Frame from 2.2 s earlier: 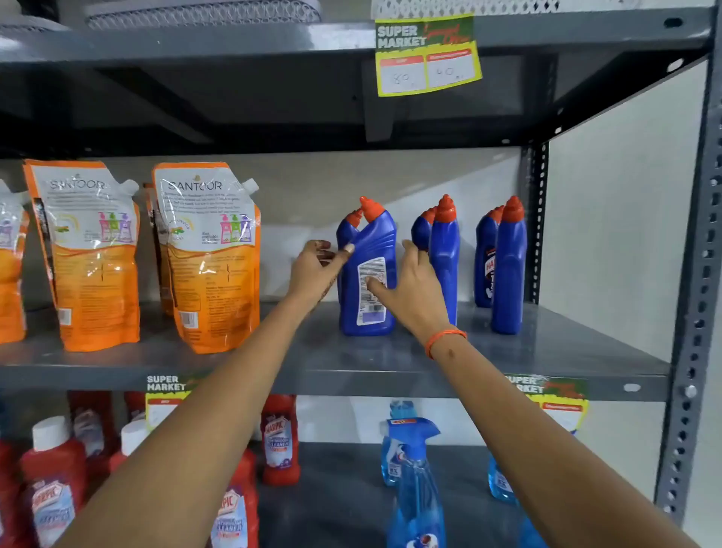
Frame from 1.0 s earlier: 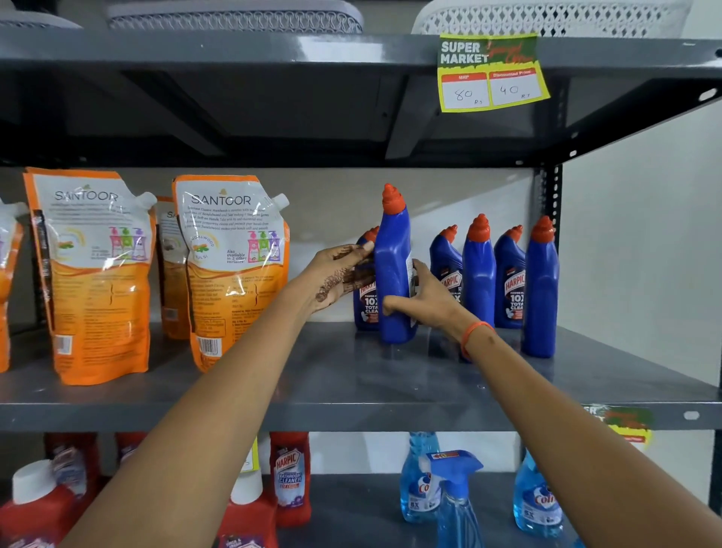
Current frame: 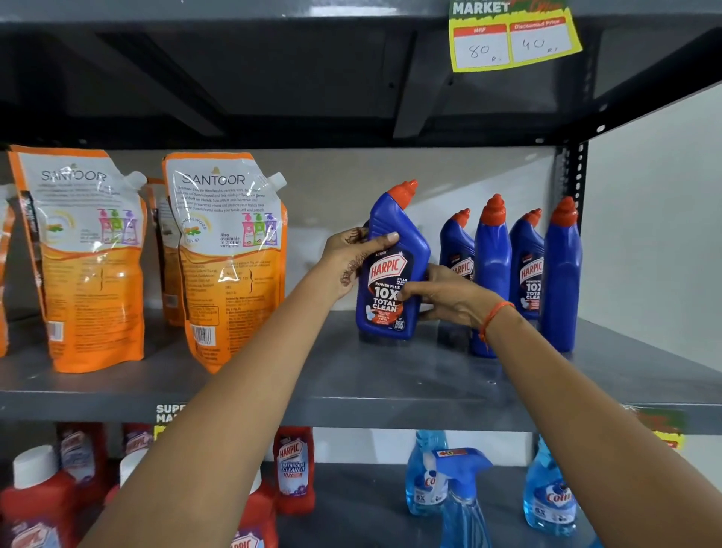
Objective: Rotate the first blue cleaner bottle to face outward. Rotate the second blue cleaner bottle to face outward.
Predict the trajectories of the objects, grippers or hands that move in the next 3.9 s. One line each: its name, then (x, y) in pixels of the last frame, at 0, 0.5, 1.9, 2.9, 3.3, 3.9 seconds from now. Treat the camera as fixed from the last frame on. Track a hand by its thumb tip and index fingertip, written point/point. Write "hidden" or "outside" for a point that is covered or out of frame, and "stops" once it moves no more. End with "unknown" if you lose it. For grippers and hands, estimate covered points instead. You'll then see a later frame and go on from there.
blue Harpic bottle with red cap: (391, 266) (383, 278) (382, 277) (390, 276) stops
blue Harpic bottle with red cap: (492, 273) (492, 273) (492, 273) (493, 277) (494, 275) (499, 258)
left hand: (396, 238)/(388, 237) (381, 254)/(373, 250) (387, 244)/(340, 222) (514, 242)/(494, 257) (502, 224)/(487, 241) (497, 232)/(491, 237)
right hand: (394, 298)/(392, 274) (386, 306)/(387, 285) (396, 278)/(416, 263) (470, 320)/(499, 315) (479, 312)/(490, 303) (503, 290)/(493, 269)

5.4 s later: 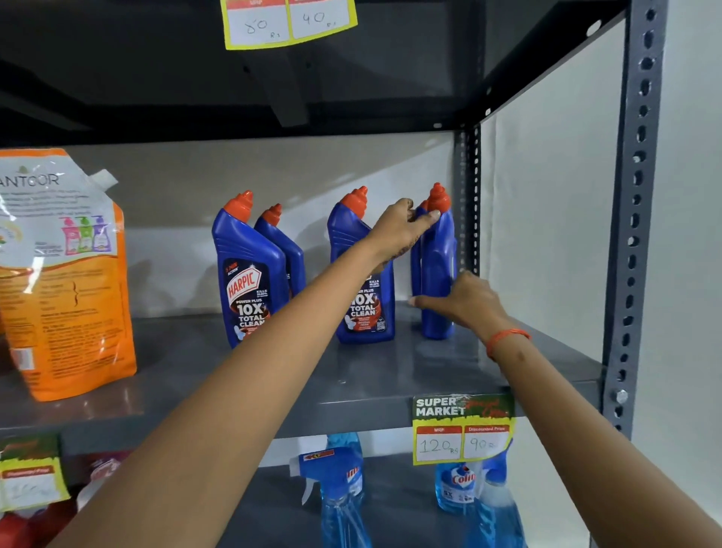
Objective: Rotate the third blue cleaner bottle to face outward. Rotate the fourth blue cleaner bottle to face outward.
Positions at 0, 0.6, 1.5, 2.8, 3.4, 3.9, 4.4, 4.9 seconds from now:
blue Harpic bottle with red cap: (438, 264) (447, 262) (449, 261) (471, 268) (484, 271) (495, 272) stops
left hand: (436, 213)/(418, 212) (445, 201)/(442, 214) (460, 215)/(428, 222) (468, 282)/(448, 280) (483, 288)/(462, 286) (486, 278)/(464, 277) (354, 242)/(325, 219) (365, 314)/(359, 300)
right hand: (409, 300)/(450, 291) (438, 298)/(445, 287) (470, 289)/(456, 272) (476, 313)/(479, 302) (491, 318)/(496, 304) (518, 305)/(542, 275) (374, 253)/(389, 224) (352, 302)/(370, 300)

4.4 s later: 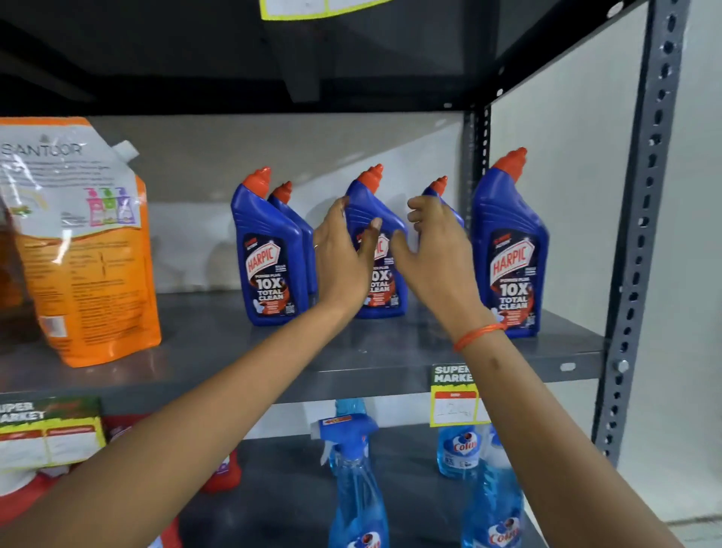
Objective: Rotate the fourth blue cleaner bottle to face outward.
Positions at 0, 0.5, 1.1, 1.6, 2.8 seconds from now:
blue Harpic bottle with red cap: (270, 253) (270, 253) (270, 253) (270, 253) (247, 260)
left hand: (375, 219)/(345, 196) (381, 290)/(373, 277) (381, 319)/(373, 294) (319, 246)/(307, 231) (244, 321)/(241, 297)
right hand: (397, 230)/(410, 201) (369, 278)/(383, 277) (386, 295)/(394, 295) (384, 210)/(396, 187) (257, 291)/(281, 295)

